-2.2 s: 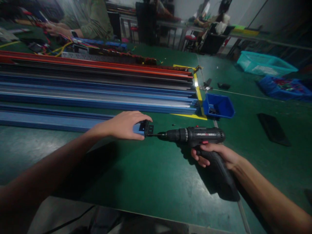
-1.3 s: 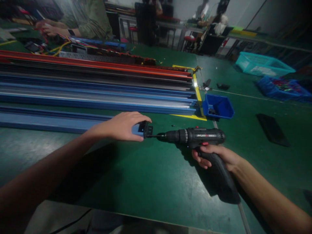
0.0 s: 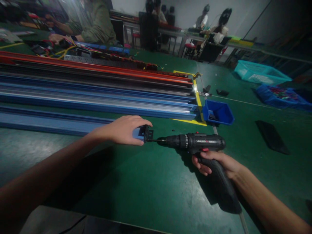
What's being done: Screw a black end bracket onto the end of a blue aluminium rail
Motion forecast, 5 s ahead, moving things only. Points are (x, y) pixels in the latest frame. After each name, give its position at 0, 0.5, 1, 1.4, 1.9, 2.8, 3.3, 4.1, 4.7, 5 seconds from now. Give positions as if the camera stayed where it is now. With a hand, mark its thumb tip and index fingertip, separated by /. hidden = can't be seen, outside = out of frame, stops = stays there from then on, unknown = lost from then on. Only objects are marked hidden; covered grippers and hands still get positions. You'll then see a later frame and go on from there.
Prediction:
black cordless drill: (203, 144) (203, 145) (203, 144) (203, 144) (203, 144) (203, 145) (202, 143) (203, 144) (205, 143) (214, 140)
left hand: (143, 142)/(151, 127) (143, 143)/(151, 127) (143, 142)/(151, 127) (143, 143)/(151, 126) (143, 143)/(151, 127) (142, 142)/(150, 126) (143, 143)/(151, 126) (143, 142)/(151, 125) (142, 142)/(147, 129) (142, 146)/(148, 133)
right hand: (200, 154)/(196, 163) (200, 154)/(195, 162) (201, 154)/(194, 162) (200, 154)/(194, 161) (200, 154)/(194, 162) (200, 154)/(195, 162) (200, 151)/(193, 159) (201, 152)/(192, 160) (207, 154)/(196, 160) (213, 152)/(201, 153)

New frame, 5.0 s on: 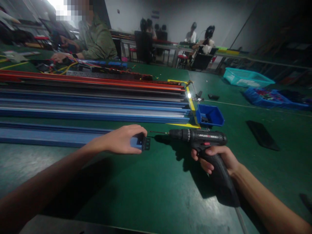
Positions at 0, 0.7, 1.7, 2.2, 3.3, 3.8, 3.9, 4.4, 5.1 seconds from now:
black cordless drill: (205, 140) (203, 139) (203, 141) (203, 141) (213, 132) (217, 130) (217, 130) (215, 134) (210, 140)
blue aluminium rail: (67, 137) (73, 138) (78, 138) (78, 138) (61, 140) stops
left hand: (141, 151)/(145, 138) (144, 156)/(149, 139) (144, 156)/(150, 138) (144, 156)/(150, 138) (151, 150)/(153, 133) (172, 137)/(169, 137) (171, 136)/(168, 138) (168, 135)/(168, 137) (151, 129)/(151, 125)
right hand: (206, 152)/(195, 154) (204, 151)/(194, 152) (205, 156)/(195, 157) (205, 156)/(195, 158) (213, 143)/(203, 141) (217, 141)/(207, 138) (216, 142)/(206, 138) (213, 146)/(203, 143) (211, 153)/(199, 152)

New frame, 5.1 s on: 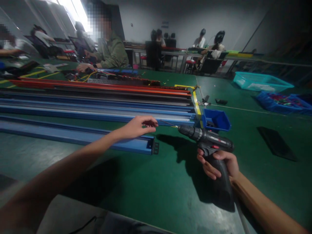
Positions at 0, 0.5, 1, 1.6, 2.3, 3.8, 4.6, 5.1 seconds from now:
black cordless drill: (213, 143) (209, 147) (207, 149) (208, 150) (212, 145) (209, 144) stops
blue aluminium rail: (75, 135) (75, 135) (75, 135) (75, 135) (75, 135) (88, 135) (91, 135) (91, 135)
small black screw: (156, 125) (148, 132) (151, 135) (148, 135) (151, 128) (153, 139) (153, 140) hidden
left hand: (156, 130)/(156, 127) (151, 135)/(145, 134) (152, 135)/(146, 133) (151, 136)/(143, 135) (153, 140)/(154, 118) (152, 136)/(154, 138) (153, 137)/(154, 140) (154, 137)/(151, 141)
right hand: (214, 156)/(201, 154) (210, 161)/(198, 162) (210, 165)/(198, 166) (210, 166)/(197, 167) (212, 159)/(200, 160) (211, 156)/(200, 157) (209, 157)/(199, 158) (209, 157)/(197, 158)

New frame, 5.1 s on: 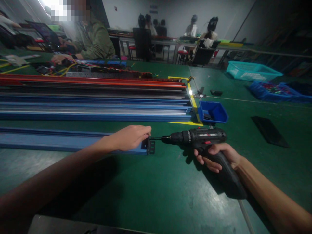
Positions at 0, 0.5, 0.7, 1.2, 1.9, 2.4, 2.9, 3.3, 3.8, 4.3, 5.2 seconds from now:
black cordless drill: (205, 138) (205, 139) (205, 139) (198, 133) (196, 132) stops
blue aluminium rail: (69, 141) (71, 140) (71, 140) (55, 135) (60, 135) (64, 135) (61, 136) (64, 134) (68, 135) stops
black end bracket: (151, 147) (151, 147) (151, 146) (145, 142) stops
left hand: (149, 135)/(146, 139) (148, 138)/(147, 139) (148, 138)/(148, 139) (142, 133)/(143, 134) (142, 133)/(142, 135) stops
right hand: (208, 152)/(196, 154) (205, 147)/(198, 156) (204, 147)/(198, 156) (198, 142)/(191, 147) (195, 140)/(190, 148) (195, 141)/(191, 149) (195, 140)/(190, 149) (198, 141)/(189, 149) (195, 142)/(190, 149) stops

